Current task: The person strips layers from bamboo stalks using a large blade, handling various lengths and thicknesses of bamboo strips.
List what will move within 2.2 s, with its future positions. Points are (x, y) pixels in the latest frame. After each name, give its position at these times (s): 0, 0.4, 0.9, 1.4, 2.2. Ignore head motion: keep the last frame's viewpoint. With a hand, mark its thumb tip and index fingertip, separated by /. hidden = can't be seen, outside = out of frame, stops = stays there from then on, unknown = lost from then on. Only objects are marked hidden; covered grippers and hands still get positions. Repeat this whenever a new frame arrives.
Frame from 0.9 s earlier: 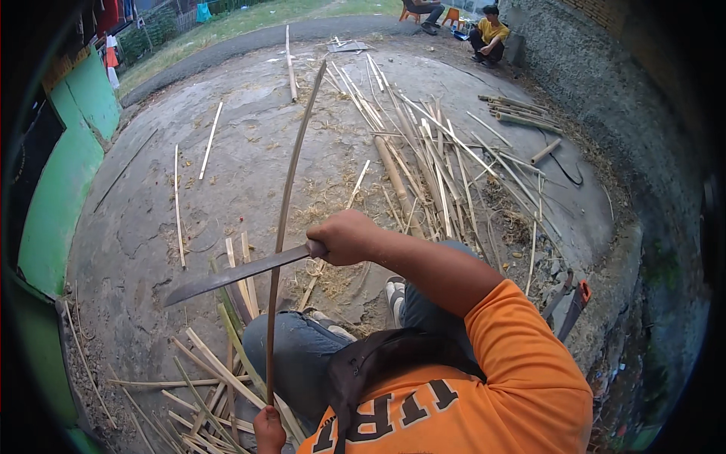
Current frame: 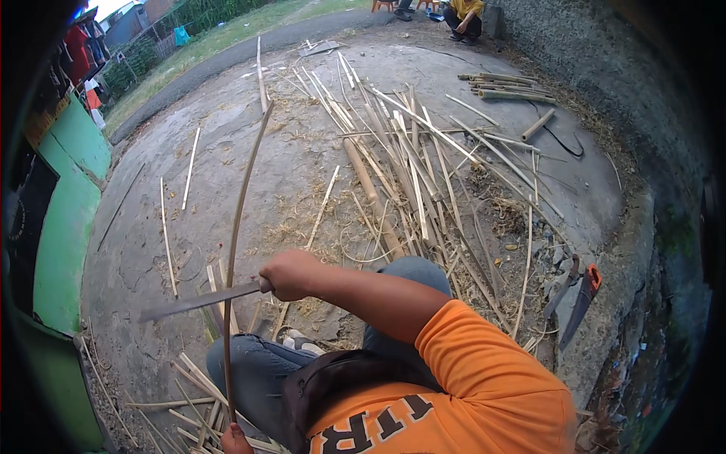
long machete blade: (210, 299) (209, 276) (210, 264) (207, 264) (216, 289)
left hand: (238, 426)/(241, 430) (226, 416)/(234, 432) (229, 415)/(237, 430) (238, 419)/(243, 427) (247, 435)/(253, 446)
right hand: (275, 282)/(273, 281) (280, 276)/(279, 272) (278, 271)/(278, 269) (278, 269)/(277, 266) (286, 283)/(286, 272)

